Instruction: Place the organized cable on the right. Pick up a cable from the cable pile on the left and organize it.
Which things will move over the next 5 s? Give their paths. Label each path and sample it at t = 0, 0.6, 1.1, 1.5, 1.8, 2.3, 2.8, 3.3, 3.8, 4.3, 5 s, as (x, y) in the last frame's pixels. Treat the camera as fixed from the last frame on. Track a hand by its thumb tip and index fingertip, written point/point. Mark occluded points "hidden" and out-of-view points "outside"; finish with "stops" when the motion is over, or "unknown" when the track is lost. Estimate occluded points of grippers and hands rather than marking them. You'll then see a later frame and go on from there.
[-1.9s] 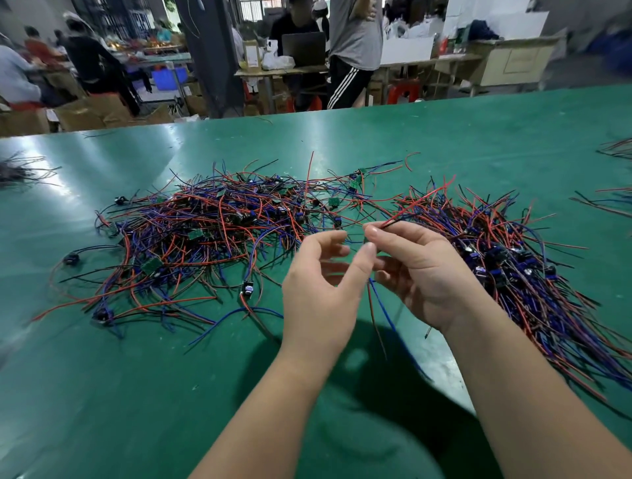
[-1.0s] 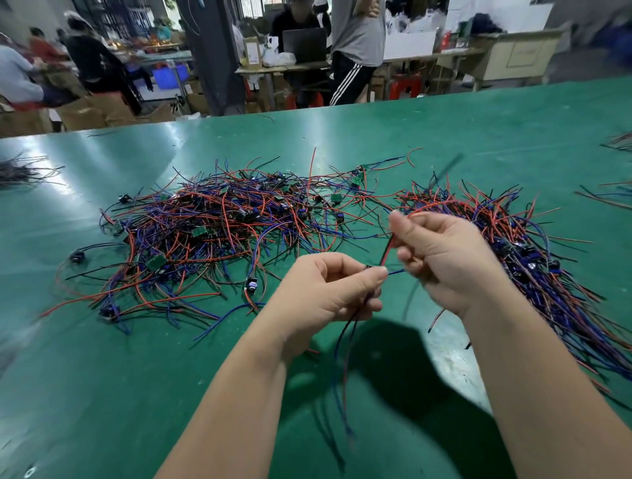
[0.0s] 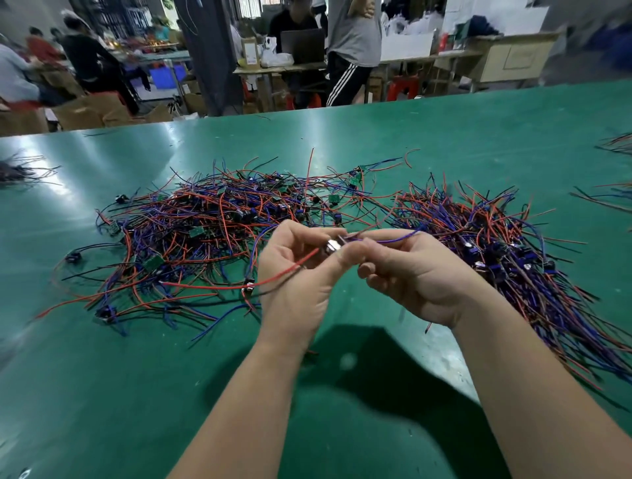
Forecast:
small circuit module with red, black and blue wires: (334, 246) (368, 261) (400, 338) (346, 268) (366, 247) hidden hidden hidden hidden hidden hidden
small circuit module with red, black and blue wires: (248, 286) (248, 286) (248, 286) (248, 286) (248, 286) (257, 286) (345, 247) (363, 260) (389, 327) (322, 224) (379, 295)
left hand: (369, 252)/(327, 244) (382, 269)/(361, 266) (408, 339)/(421, 327) (356, 254)/(347, 256) (343, 249)/(350, 253) (264, 283)/(249, 291) (364, 254)/(345, 239) (365, 258)/(367, 255) (394, 325)/(404, 311) (337, 236)/(313, 228) (382, 285)/(374, 280)
right hand: (361, 251)/(349, 247) (371, 246)/(364, 233) (426, 200)/(419, 213) (390, 218)/(393, 212) (348, 255)/(354, 243) (444, 211)/(441, 192) (353, 241)/(343, 257) (361, 242)/(360, 241) (431, 194)/(429, 208) (369, 250)/(353, 244) (375, 234)/(381, 245)

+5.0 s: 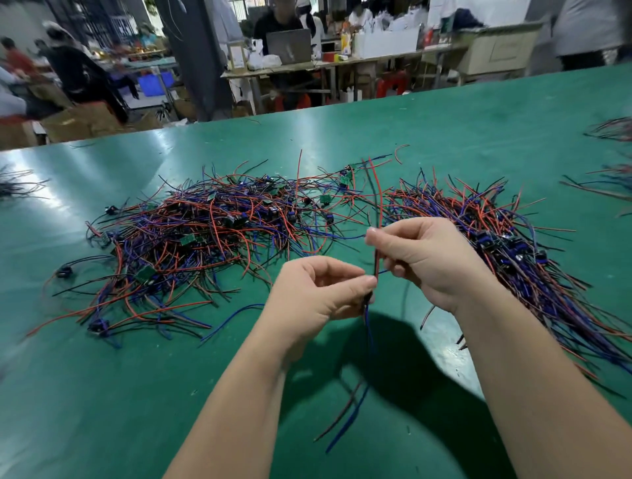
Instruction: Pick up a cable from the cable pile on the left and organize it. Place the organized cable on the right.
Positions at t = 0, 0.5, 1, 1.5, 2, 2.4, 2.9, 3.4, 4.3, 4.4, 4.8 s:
small circuit module with red, black and blue wires: (367, 294) (332, 279) (361, 223) hidden hidden hidden hidden hidden hidden hidden hidden
small circuit module with red, black and blue wires: hidden hidden hidden hidden hidden (270, 244) (311, 261) (325, 232) (317, 225) (320, 223) (364, 249)
left hand: (374, 284)/(365, 279) (343, 265)/(336, 264) (296, 232)/(305, 233) (245, 278)/(246, 270) (209, 293)/(211, 270) (275, 236)/(283, 221) (402, 286)/(406, 290) (317, 231)/(304, 215) (315, 237)/(310, 225) (314, 240)/(309, 225) (348, 267)/(354, 245)
right hand: (364, 233)/(371, 244) (455, 183)/(447, 182) (359, 224)/(364, 219) (427, 212)/(424, 193) (400, 225)/(392, 212) (374, 228)/(362, 230) (362, 239)/(356, 220) (384, 214)/(382, 192) (387, 236)/(375, 223) (398, 229)/(381, 227) (354, 225)/(346, 242)

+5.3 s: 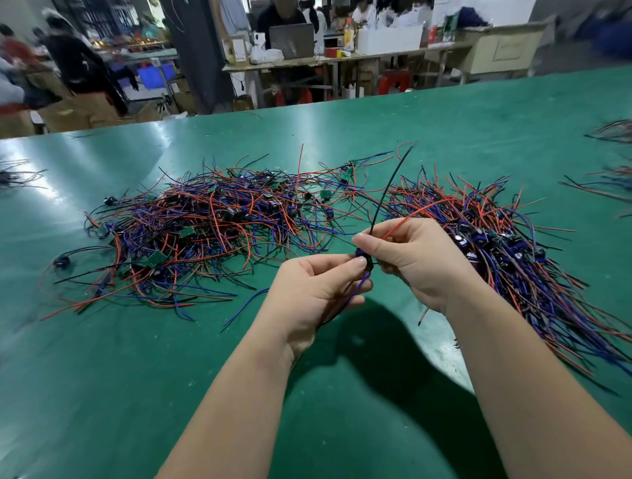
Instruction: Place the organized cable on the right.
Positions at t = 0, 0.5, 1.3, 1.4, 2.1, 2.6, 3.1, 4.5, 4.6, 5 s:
small circuit module with red, black and blue wires: (362, 259) (363, 307) (321, 230) (310, 224) (365, 240) (363, 290) (386, 336) (376, 333) (369, 329) (345, 256)
left hand: (365, 256)/(369, 266) (373, 306)/(369, 301) (322, 248)/(312, 227) (310, 239)/(298, 225) (374, 246)/(353, 237) (374, 299)/(354, 269) (392, 353)/(391, 340) (378, 349)/(398, 335) (375, 342)/(388, 330) (343, 267)/(345, 251)
right hand: (351, 240)/(357, 244) (364, 237)/(369, 245) (415, 206)/(415, 189) (373, 241)/(371, 223) (367, 226)/(357, 215) (349, 279)/(346, 272) (378, 234)/(383, 242) (394, 200)/(377, 204) (400, 195)/(377, 200) (328, 265)/(328, 251)

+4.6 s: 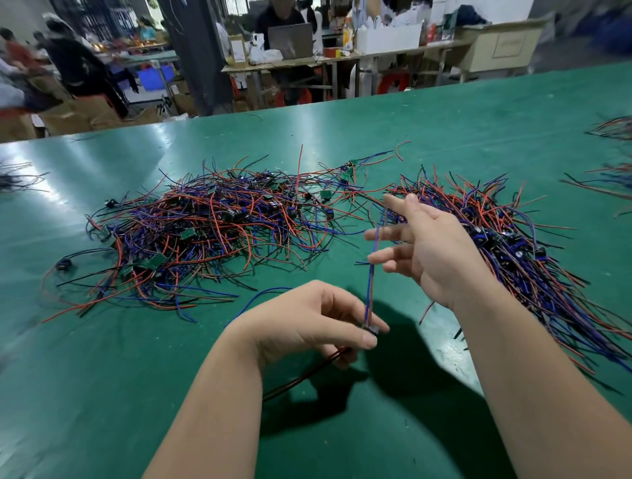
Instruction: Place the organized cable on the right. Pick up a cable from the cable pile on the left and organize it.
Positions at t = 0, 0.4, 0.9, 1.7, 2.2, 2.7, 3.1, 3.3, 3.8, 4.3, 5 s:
small circuit module with red, black and blue wires: (370, 330) (346, 258) hidden hidden hidden hidden hidden hidden hidden hidden hidden
small circuit module with red, black and blue wires: hidden hidden hidden hidden hidden hidden (196, 248) (226, 180) (406, 160) (391, 196) (343, 235)
left hand: (376, 343)/(389, 330) (344, 269)/(345, 252) (262, 278)/(242, 262) (228, 246)/(191, 213) (216, 260)/(181, 234) (191, 280)/(188, 283) (188, 203)/(186, 221) (196, 132)/(201, 149) (306, 183)/(314, 197) (328, 237)/(347, 268) (339, 243)/(338, 247)
right hand: (400, 196)/(377, 201) (329, 266)/(329, 252) (435, 214)/(449, 188) (390, 227)/(388, 208) (384, 233)/(380, 216) (382, 236)/(377, 224) (376, 237)/(369, 227) (369, 240)/(358, 230) (388, 208)/(374, 168) (401, 201)/(382, 178) (353, 234)/(342, 223)

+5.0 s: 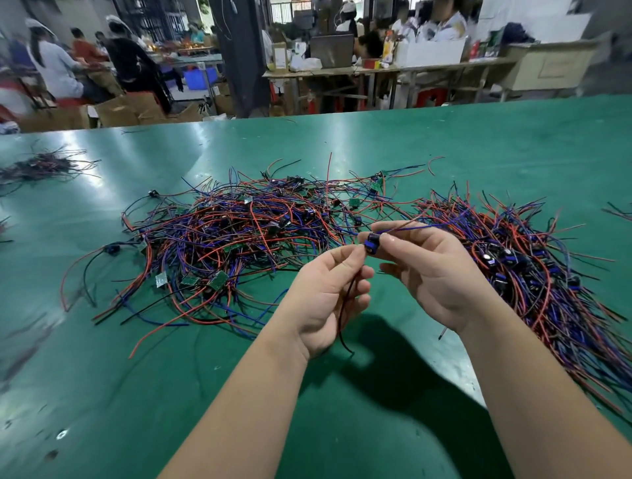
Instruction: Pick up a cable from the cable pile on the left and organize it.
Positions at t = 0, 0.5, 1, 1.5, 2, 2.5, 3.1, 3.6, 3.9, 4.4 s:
small circuit module with red, black and blue wires: (371, 242) (383, 263) (376, 267) (381, 281) (397, 321) (392, 336) (344, 249) (386, 258) (383, 275) (380, 350)
left hand: (367, 249)/(365, 253) (399, 272)/(381, 267) (385, 269)/(384, 273) (390, 288)/(386, 293) (401, 334)/(400, 333) (396, 348)/(411, 336) (373, 247)/(338, 244) (376, 269)/(376, 259) (387, 270)/(386, 264) (394, 342)/(397, 338)
right hand: (381, 242)/(371, 230) (387, 244)/(389, 224) (373, 247)/(368, 250) (368, 264)/(371, 268) (419, 224)/(418, 224) (436, 220)/(435, 229) (365, 260)/(359, 253) (394, 237)/(392, 223) (384, 248)/(380, 247) (431, 215)/(427, 223)

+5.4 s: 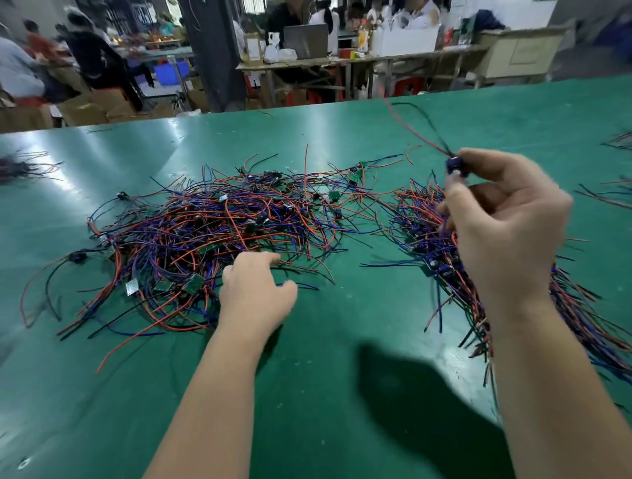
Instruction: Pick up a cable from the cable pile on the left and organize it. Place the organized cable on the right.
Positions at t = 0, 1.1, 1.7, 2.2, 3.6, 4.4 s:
small circuit module with red, black and blue wires: hidden hidden hidden hidden (323, 263) (320, 331)
left hand: (284, 280)/(279, 257) (232, 276)/(206, 249) (188, 241)/(181, 213) (189, 241)/(171, 226) (289, 243)/(308, 227) (324, 251)/(312, 255)
right hand: (453, 174)/(458, 153) (358, 257)/(345, 258) (353, 261)/(341, 262) (352, 261)/(340, 262) (319, 273)/(325, 255) (334, 250)/(345, 223)

